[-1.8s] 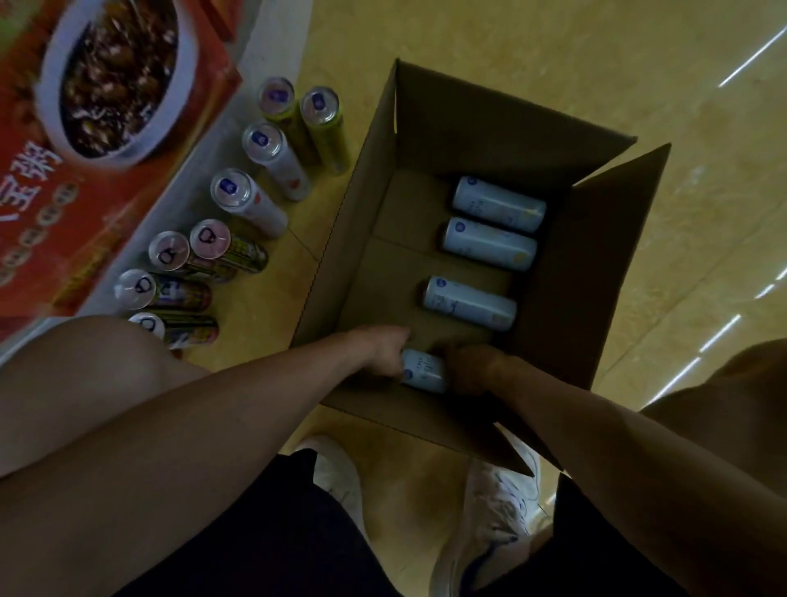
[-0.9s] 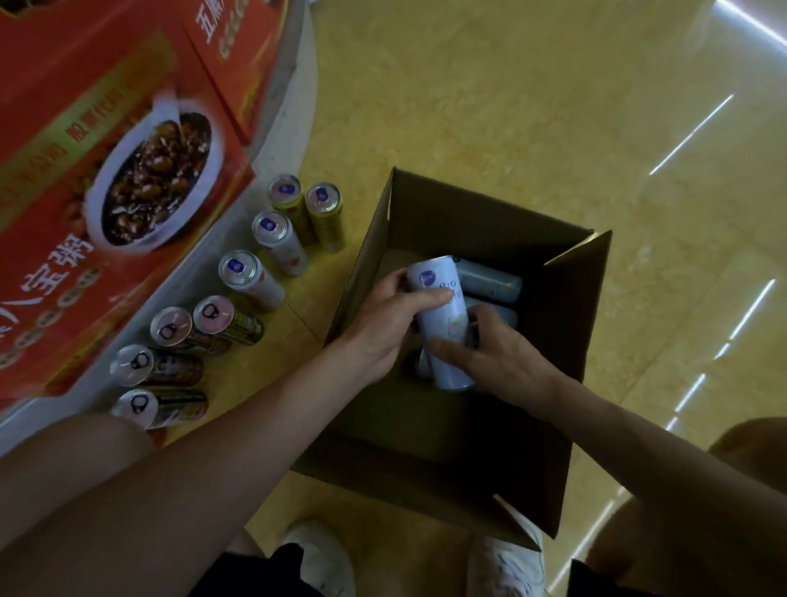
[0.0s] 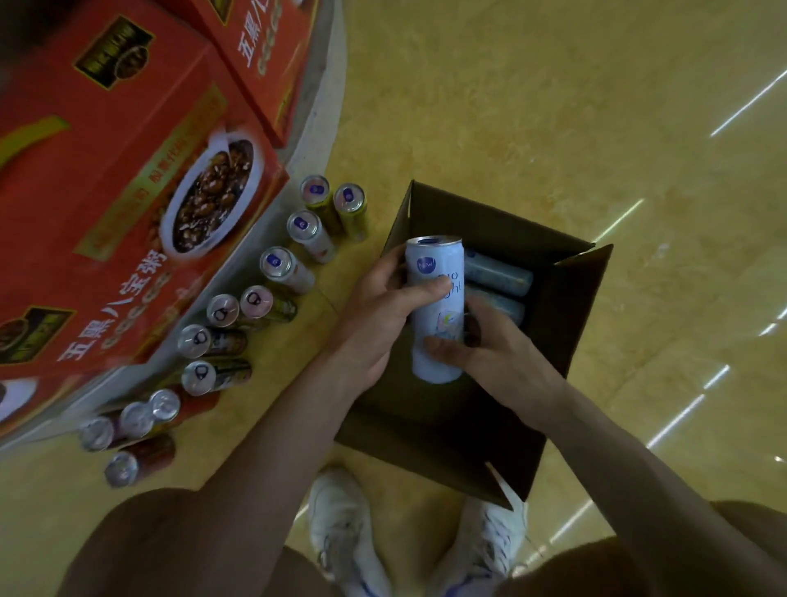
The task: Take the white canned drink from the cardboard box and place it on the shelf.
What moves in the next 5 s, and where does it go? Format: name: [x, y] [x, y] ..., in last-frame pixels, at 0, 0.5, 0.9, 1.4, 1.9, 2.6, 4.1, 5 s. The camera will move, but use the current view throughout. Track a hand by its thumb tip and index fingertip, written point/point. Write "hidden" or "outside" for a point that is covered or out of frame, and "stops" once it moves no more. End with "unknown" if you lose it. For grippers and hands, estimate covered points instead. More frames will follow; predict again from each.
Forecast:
left hand: [447, 287]/[442, 258] outside/[534, 398] unknown
right hand: [422, 340]/[432, 307] outside/[556, 585] unknown

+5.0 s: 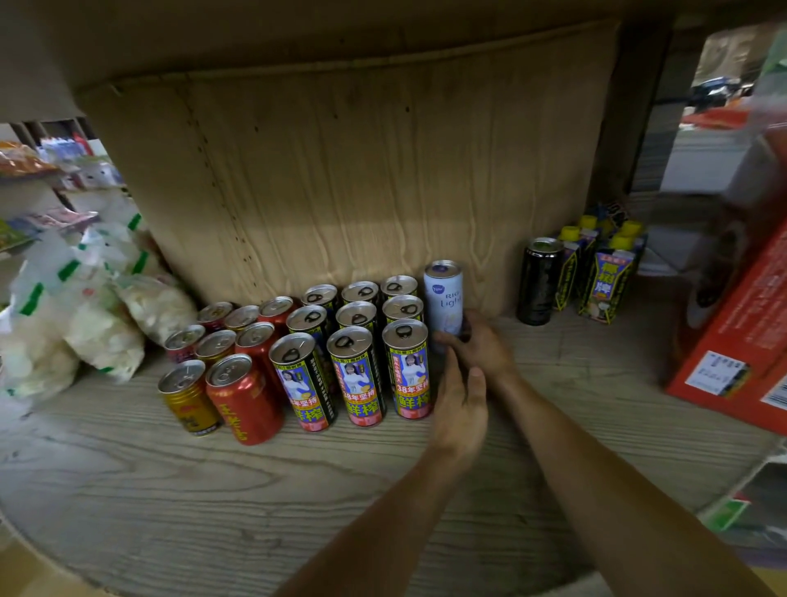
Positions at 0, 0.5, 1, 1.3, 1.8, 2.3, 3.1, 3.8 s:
left hand: [473, 368]/[446, 344] [471, 374]/[449, 350] [479, 454]/[463, 408] outside/[463, 528] outside outside outside outside
right hand: [431, 332]/[447, 325] [437, 337]/[451, 325] [499, 430]/[492, 402] outside/[524, 567] outside outside outside outside

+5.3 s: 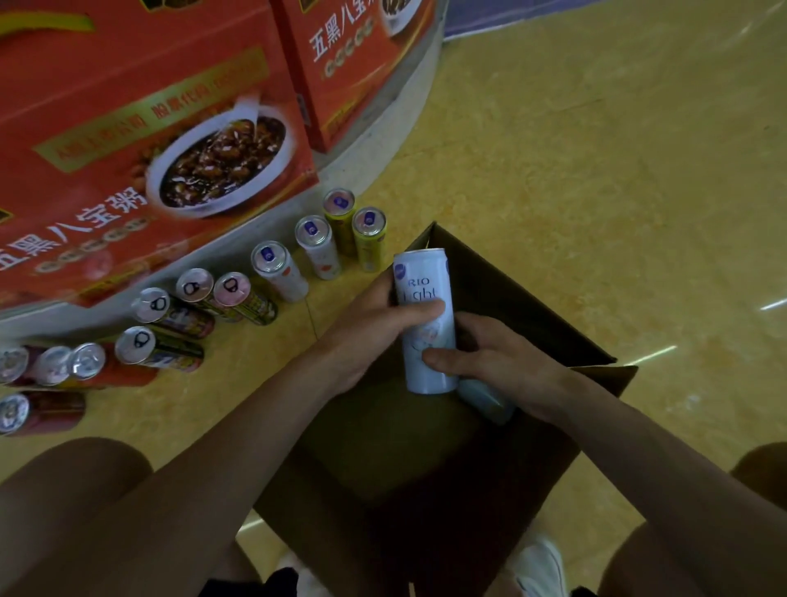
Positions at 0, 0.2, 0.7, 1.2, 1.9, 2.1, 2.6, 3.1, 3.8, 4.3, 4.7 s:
pale blue-white RIO can: [425, 321] [433, 315] [418, 344] hidden hidden hidden hidden hidden hidden hidden hidden
left hand: [442, 309]/[434, 278] [452, 325]/[430, 277] [452, 377]/[406, 300] unknown
right hand: [424, 354]/[419, 330] [428, 349]/[423, 323] [400, 425]/[409, 357] unknown

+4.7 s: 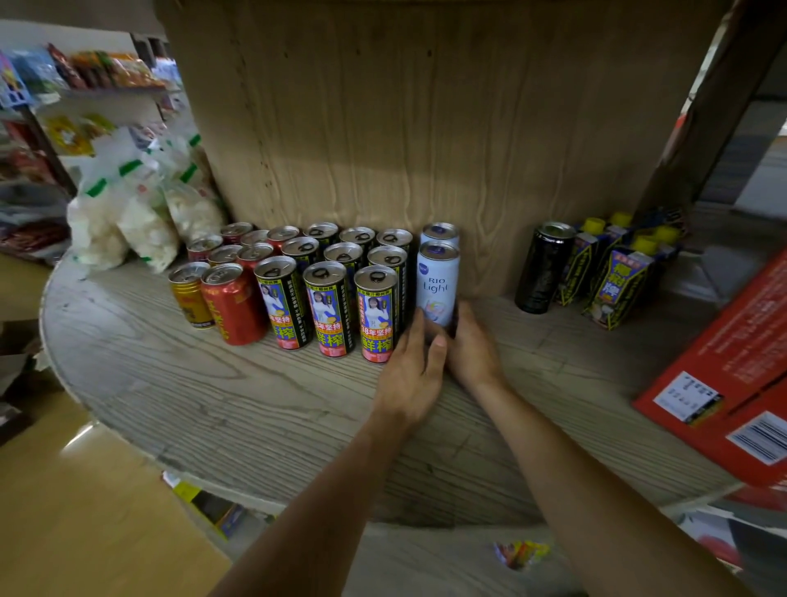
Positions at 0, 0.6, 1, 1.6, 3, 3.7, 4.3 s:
left hand: [437, 337]/[416, 305] [428, 411]/[414, 364] outside/[400, 566] outside outside outside outside
right hand: [421, 319]/[441, 311] [441, 411]/[452, 375] outside outside outside outside outside

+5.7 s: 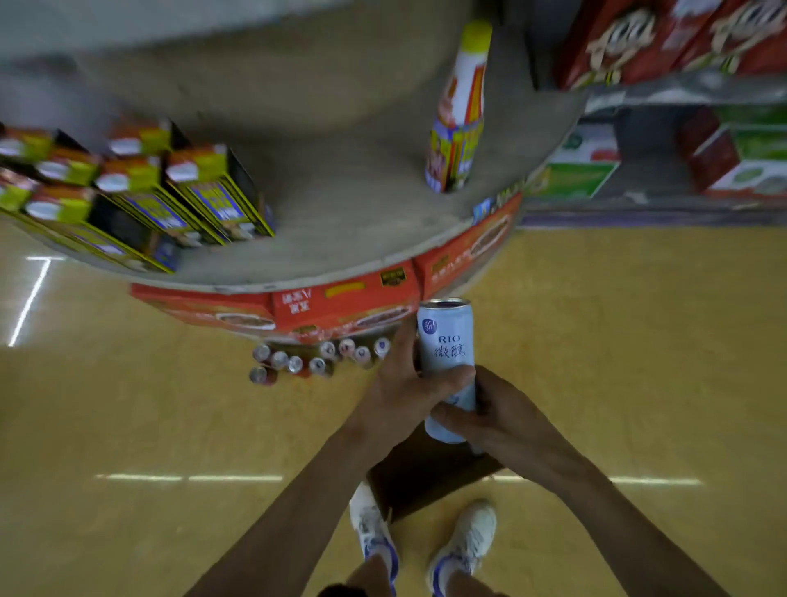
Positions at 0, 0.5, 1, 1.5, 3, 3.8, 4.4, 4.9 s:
pale blue-white RIO can: [448, 369] hidden hidden hidden outside outside outside outside
left hand: [468, 374]/[448, 325] [404, 252]/[336, 121] unknown
right hand: [433, 402]/[440, 377] [325, 328]/[323, 252] unknown

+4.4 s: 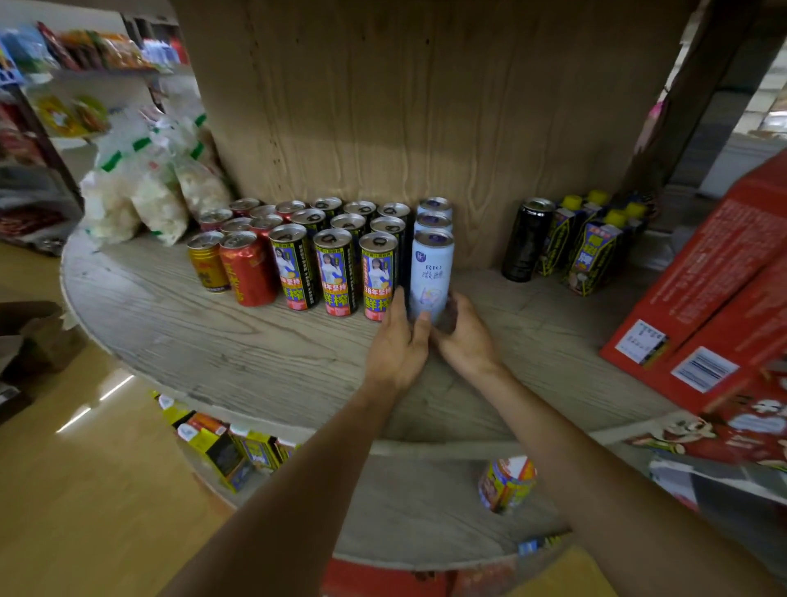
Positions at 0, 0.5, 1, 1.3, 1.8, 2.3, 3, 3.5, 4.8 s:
pale blue-white RIO can: [429, 277] [394, 307] hidden hidden hidden hidden hidden hidden hidden
left hand: [427, 311]/[399, 290] [388, 493]/[400, 437] outside outside outside outside outside outside outside
right hand: [418, 324]/[438, 299] [411, 489]/[411, 461] outside outside outside outside outside outside outside

